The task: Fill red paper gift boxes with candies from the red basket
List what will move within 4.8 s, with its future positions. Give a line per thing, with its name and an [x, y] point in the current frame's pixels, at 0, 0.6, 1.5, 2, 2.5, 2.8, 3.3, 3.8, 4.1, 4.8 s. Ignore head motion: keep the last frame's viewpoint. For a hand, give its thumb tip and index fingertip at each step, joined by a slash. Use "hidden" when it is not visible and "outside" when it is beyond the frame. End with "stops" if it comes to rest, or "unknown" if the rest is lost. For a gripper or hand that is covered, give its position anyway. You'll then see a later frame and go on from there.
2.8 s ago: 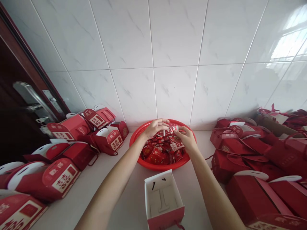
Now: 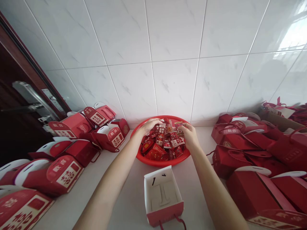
handful of red wrapped candies: [180, 128] [181, 128] [185, 125] [185, 126] [187, 127] [187, 127] [188, 120] [197, 119] [199, 120] [193, 126]
orange and pink snack packet: [172, 128] [173, 128] [175, 124] [174, 123] [175, 124] [175, 123] [174, 108] [190, 102] [198, 101] [176, 115]
left hand: [162, 123]/[161, 124] [164, 123]/[163, 124] [161, 121]/[164, 119] unknown
right hand: [178, 127]/[178, 126] [175, 126]/[178, 126] [178, 125]/[182, 124] [177, 127]/[180, 126] [181, 125]/[180, 124] [181, 125]/[180, 124] [176, 115]/[180, 120] [183, 112]/[190, 115] [188, 110]/[191, 118] [187, 116]/[186, 115]

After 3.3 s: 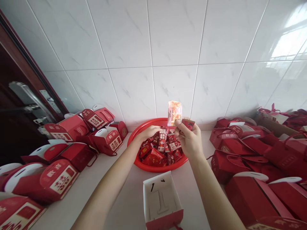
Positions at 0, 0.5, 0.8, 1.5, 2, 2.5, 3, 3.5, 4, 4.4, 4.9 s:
handful of red wrapped candies: [188, 125] [197, 125] [199, 126] [193, 131] [190, 130] [173, 136] [172, 138] [172, 133] [172, 134] [183, 131] [181, 133]
orange and pink snack packet: [175, 113] [191, 108] [198, 108] [177, 120] [177, 127] hidden hidden hidden hidden [176, 141] [176, 141]
left hand: [164, 130]/[163, 132] [170, 133]/[163, 136] [171, 134]/[167, 140] [159, 126]/[161, 123] [158, 125]/[160, 123] [161, 128]/[161, 129] [157, 125]/[159, 127] [160, 125]/[162, 123] [164, 129]/[164, 123] [166, 153]/[159, 154] [159, 144]/[160, 142]
right hand: [176, 120]/[180, 124] [183, 117]/[190, 121] [189, 116]/[192, 123] [187, 122]/[186, 120] [183, 127]/[182, 123] [160, 138]/[164, 138] [167, 130]/[167, 131] [172, 124]/[165, 123] [171, 126]/[169, 120] [182, 122]/[184, 120] [179, 125]/[179, 126]

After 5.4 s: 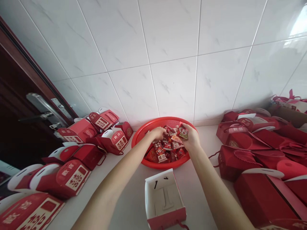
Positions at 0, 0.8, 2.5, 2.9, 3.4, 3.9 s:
handful of red wrapped candies: [183, 132] [181, 133] [183, 131] [181, 132] [179, 130] [166, 140]
left hand: [167, 138]/[166, 136] [166, 124]/[167, 122] [165, 122]/[164, 122] [162, 120]/[160, 120] [164, 125]/[163, 127] [149, 145]/[154, 144]
right hand: [180, 123]/[182, 124] [179, 123]/[178, 124] [180, 124]/[183, 124] [179, 124]/[181, 124] [177, 122]/[178, 122] [163, 127]/[164, 128]

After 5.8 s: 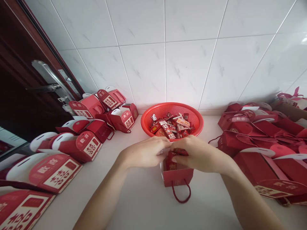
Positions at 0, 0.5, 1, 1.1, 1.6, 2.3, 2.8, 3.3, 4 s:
handful of red wrapped candies: [176, 158] [181, 154] [179, 159] [179, 163] stops
left hand: [165, 155]/[174, 158] [168, 152]/[177, 155] [169, 153]/[178, 156] [169, 154]/[179, 154] [179, 139]/[184, 133] [178, 143]/[183, 138] [174, 149]/[179, 151] [175, 179]/[171, 155] [174, 179]/[171, 157]
right hand: [177, 157]/[176, 160] [178, 152]/[181, 155] [183, 147]/[187, 150] [184, 144]/[188, 147] [176, 123]/[184, 135] [178, 121]/[186, 130] [189, 126]/[192, 130] [183, 143]/[177, 143] [183, 148]/[177, 151]

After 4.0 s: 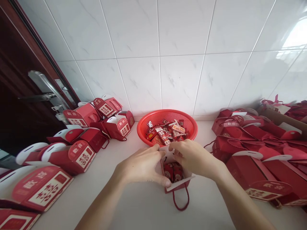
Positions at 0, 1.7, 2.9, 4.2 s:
left hand: [171, 186]/[167, 164] [164, 167]/[167, 169] [167, 170]/[157, 172] [167, 174]/[167, 166]
right hand: [179, 155]/[174, 158] [191, 162]/[187, 164] [188, 161]/[183, 160] [183, 170]/[184, 171]

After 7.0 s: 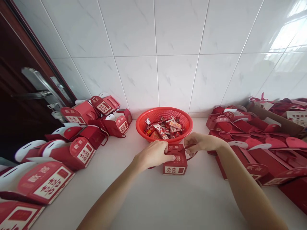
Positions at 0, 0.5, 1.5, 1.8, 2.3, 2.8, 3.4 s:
left hand: [174, 158]/[164, 154] [166, 151]/[162, 147] [171, 152]/[171, 146] [170, 152]/[170, 154] [167, 152]/[169, 152] [167, 154]/[168, 154] [173, 142]/[179, 137]
right hand: [186, 155]/[189, 152] [181, 146]/[185, 145] [177, 143]/[175, 143] [175, 144]/[174, 144] [173, 154]/[172, 153] [173, 152]/[173, 155] [174, 147]/[174, 151]

